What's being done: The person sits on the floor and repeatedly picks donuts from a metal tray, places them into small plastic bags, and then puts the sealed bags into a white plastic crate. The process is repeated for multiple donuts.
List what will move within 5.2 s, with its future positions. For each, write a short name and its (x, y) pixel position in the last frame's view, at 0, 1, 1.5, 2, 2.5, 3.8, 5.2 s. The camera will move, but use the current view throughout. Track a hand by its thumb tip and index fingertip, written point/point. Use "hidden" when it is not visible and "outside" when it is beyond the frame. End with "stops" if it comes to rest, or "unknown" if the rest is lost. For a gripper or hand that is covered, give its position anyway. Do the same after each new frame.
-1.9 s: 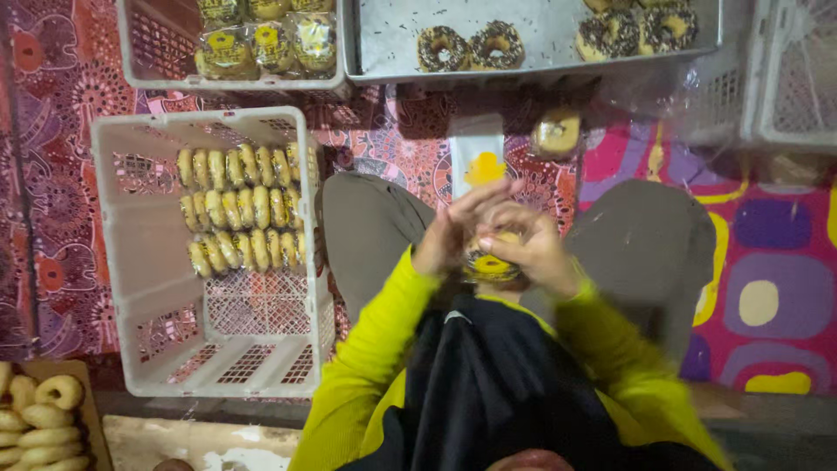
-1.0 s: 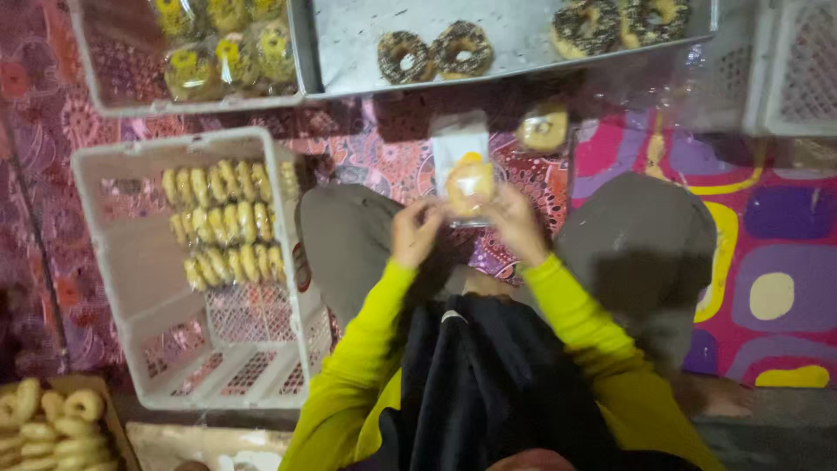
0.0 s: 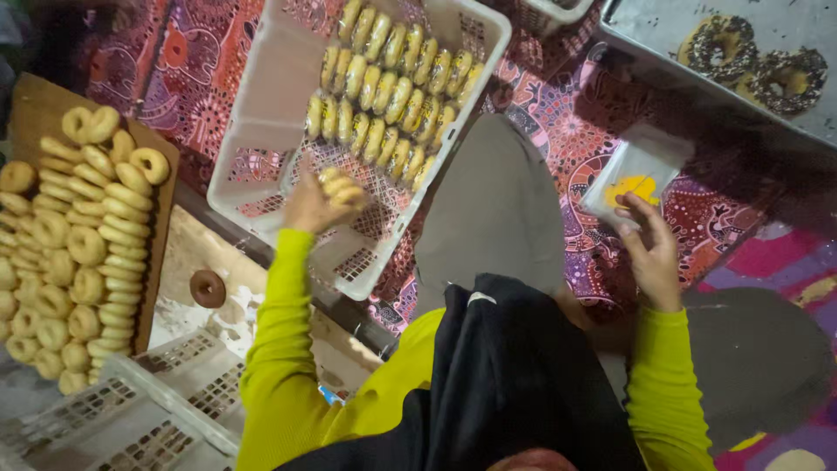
bagged sprinkle donut: (345, 194) (389, 197) stops
bagged sprinkle donut: (332, 179) (401, 207) stops
chocolate sprinkle donut: (789, 81) (789, 81) (810, 74) (715, 190) (706, 226) (554, 229) (761, 217)
clear bag with yellow logo: hidden (643, 191) (620, 128) (711, 150) (721, 229) (558, 222) (759, 216)
clear bag with yellow logo: hidden hidden hidden hidden hidden (661, 196) (644, 159)
left hand: (352, 206)/(306, 148) (619, 196)/(634, 137) (601, 104)/(627, 113) (663, 115)/(715, 116) (704, 228)/(697, 165) (518, 183)/(521, 178) (614, 138)/(612, 131)
right hand: (621, 222)/(626, 194) (625, 160)/(631, 155) (810, 131)/(811, 91) (711, 226)/(830, 173) (724, 233)/(730, 217) (579, 185)/(563, 180) (645, 213)/(637, 187)

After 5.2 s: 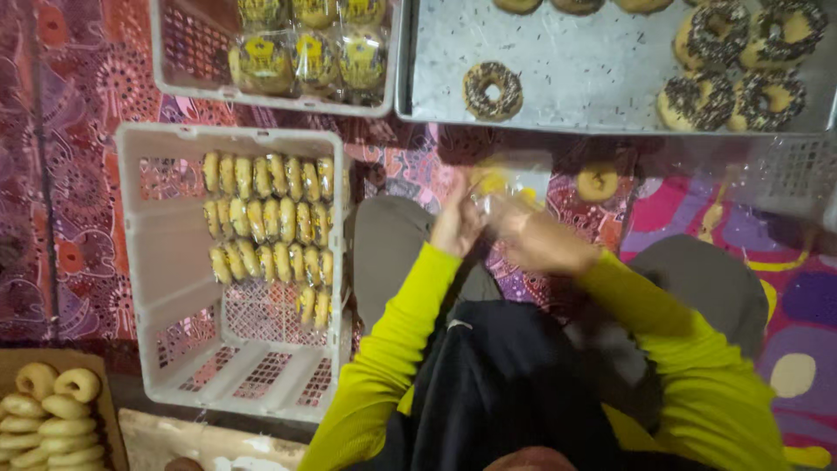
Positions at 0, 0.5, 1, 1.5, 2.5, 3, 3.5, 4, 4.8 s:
chocolate sprinkle donut: (492, 92) (538, 125) (551, 233) (536, 214) (530, 361) (415, 264) (584, 183) (604, 189) (604, 189)
clear bag with yellow logo: (493, 187) (447, 169) (501, 198) (542, 225) (530, 359) (415, 265) (584, 183) (604, 189) (604, 189)
clear bag with yellow logo: hidden hidden hidden hidden (525, 224) (525, 224) (525, 224) (518, 210) (499, 157)
left hand: (463, 179)/(466, 168) (408, 159)/(438, 142) (502, 193)/(502, 174) (512, 205)/(521, 227) (508, 300)/(542, 286) (395, 278)/(392, 273) (495, 226)/(481, 188) (503, 224)/(486, 172) (442, 144)/(475, 123)
right hand: (508, 237)/(488, 222) (542, 166)/(599, 53) (548, 249)/(638, 195) (578, 260)/(614, 232) (515, 333)/(511, 307) (445, 258)/(442, 260) (577, 181)/(598, 171) (491, 183)/(496, 182) unknown

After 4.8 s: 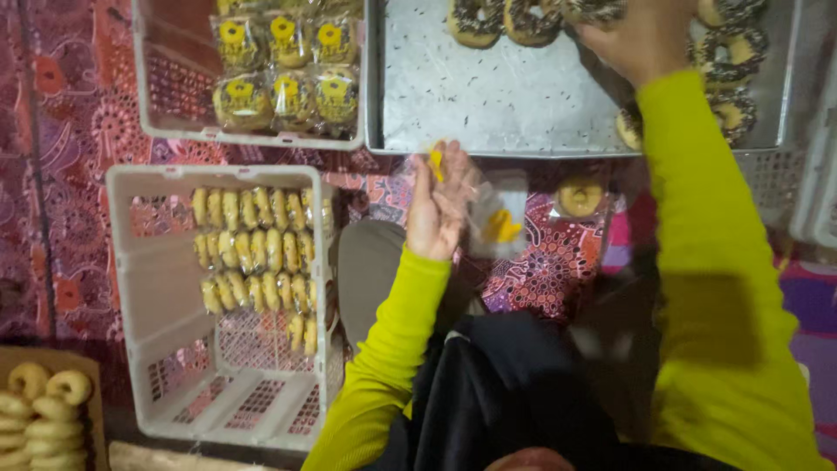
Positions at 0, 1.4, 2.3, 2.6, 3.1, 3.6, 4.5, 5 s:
chocolate sprinkle donut: hidden hidden hidden hidden hidden hidden (264, 311) (291, 323)
chocolate sprinkle donut: (579, 196) (579, 196) (579, 196) (579, 196) (579, 196) (448, 243) (249, 313) (273, 319)
chocolate sprinkle donut: hidden (564, 382) (460, 377) (469, 360) (364, 255) (588, 186) (361, 275) (259, 315)
clear bag with yellow logo: (447, 177) outside (475, 466) (461, 417) (347, 298) (614, 200) hidden hidden
left hand: (410, 162)/(441, 140) (542, 340)/(551, 332) (472, 307)/(517, 299) (426, 307)/(453, 294) (357, 293)/(354, 290) (563, 189)/(552, 173) (277, 309)/(215, 311) (285, 302)/(232, 301)

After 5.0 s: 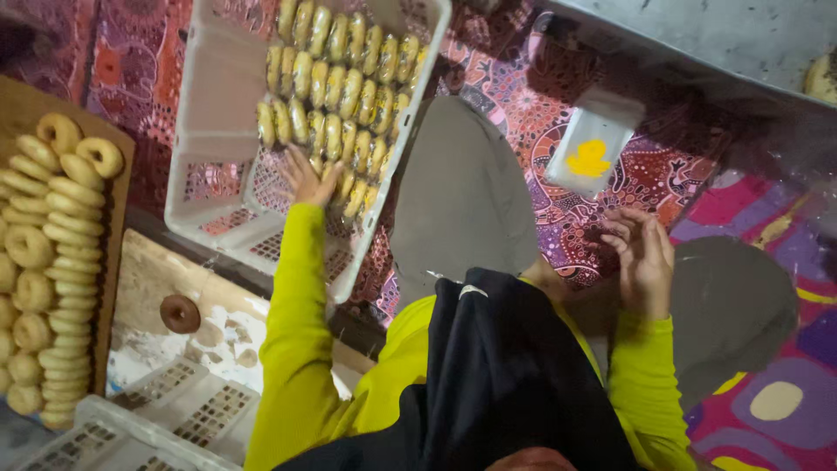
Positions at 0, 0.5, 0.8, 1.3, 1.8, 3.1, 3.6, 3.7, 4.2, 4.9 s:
chocolate sprinkle donut: (344, 187) (325, 190) stops
chocolate sprinkle donut: (328, 177) (310, 184) stops
chocolate sprinkle donut: (315, 167) (296, 178) stops
chocolate sprinkle donut: outside outside outside outside hidden (602, 299) (554, 257) (517, 176) (653, 160) (705, 159)
clear bag with yellow logo: (592, 148) (592, 148) (592, 148) (588, 125) (637, 83) (634, 303) (559, 255) (519, 177) (655, 160) (705, 159)
left hand: (344, 164)/(293, 143) (562, 115)/(563, 95) (572, 153)/(569, 108) (578, 131)/(559, 83) (612, 62)/(664, 62) (621, 286)/(638, 278) (547, 203)/(556, 207) (478, 183)/(478, 178) (555, 143)/(556, 117) (570, 177)/(611, 133)
right hand: (653, 219)/(627, 211) (624, 146)/(631, 144) (621, 122)/(628, 126) (590, 136)/(591, 133) unknown

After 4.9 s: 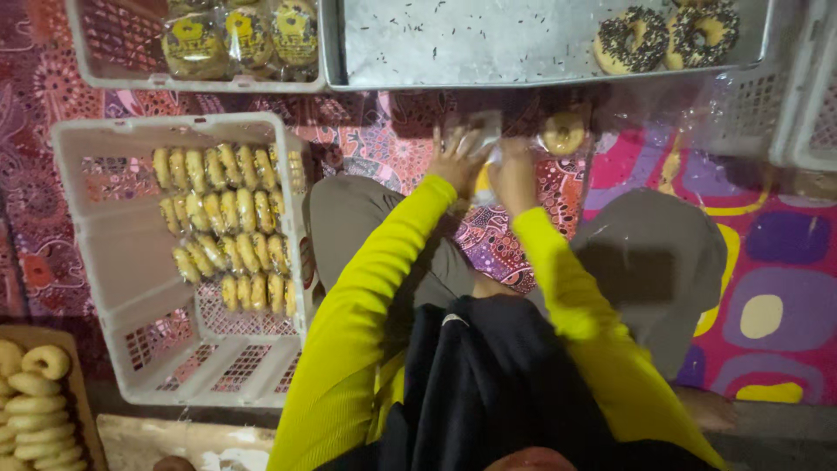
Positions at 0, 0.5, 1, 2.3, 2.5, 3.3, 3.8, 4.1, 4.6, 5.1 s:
chocolate sprinkle donut: outside outside hidden (527, 237) (549, 287) (498, 320) (391, 264) (574, 134) (583, 136) (583, 136)
clear bag with yellow logo: (476, 154) (482, 165) (447, 121) (533, 255) (554, 297) (500, 324) (390, 265) (574, 134) (583, 136) (583, 136)
clear bag with yellow logo: hidden hidden hidden hidden hidden (484, 173) (484, 173) (484, 173) (483, 182) (431, 172)
left hand: (471, 193)/(486, 142) (467, 159)/(443, 133) (415, 120)/(454, 100) (524, 235)/(513, 188) (514, 244)/(528, 224) (480, 283)/(512, 277) (383, 278)/(379, 270) (476, 209)/(458, 167) (473, 191)/(451, 140) (415, 156)/(434, 149)
right hand: (499, 164)/(504, 146) (496, 190)/(494, 163) unknown

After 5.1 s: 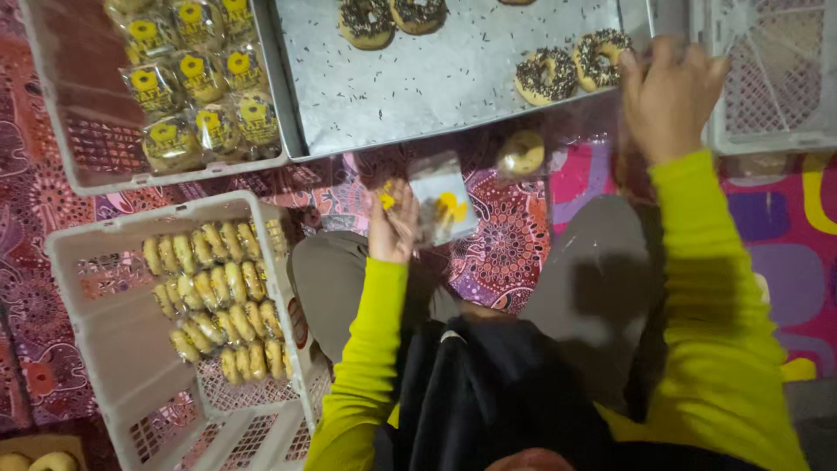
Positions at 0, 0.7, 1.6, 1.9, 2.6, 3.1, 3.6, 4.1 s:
chocolate sprinkle donut: hidden hidden hidden hidden hidden hidden (510, 148) (469, 222)
chocolate sprinkle donut: (522, 153) (522, 153) (522, 153) (522, 153) (522, 153) (522, 153) (532, 152) (479, 243)
chocolate sprinkle donut: (603, 59) (516, 58) (471, 247) (454, 263) (421, 295) (486, 183) (547, 151) (500, 246)
clear bag with yellow logo: (522, 153) (522, 153) (522, 153) (522, 153) (522, 153) (522, 153) (533, 152) (474, 252)
clear bag with yellow logo: (396, 207) (394, 176) (468, 260) (490, 312) (417, 308) (489, 186) (556, 153) (482, 277)
left hand: (378, 195)/(396, 185) (364, 167)/(392, 143) (459, 243)/(438, 215) (479, 293)/(494, 287) (378, 297)/(383, 292) (465, 202)/(456, 191) (467, 165)/(479, 163) (465, 345)/(391, 283)
right hand: (619, 69)/(642, 62) (491, 101)/outside (484, 239)/(476, 231) (509, 300)/(511, 289) (429, 278)/(418, 272) (495, 199)/(503, 183) (552, 166)/(538, 142) (484, 286)/(466, 216)

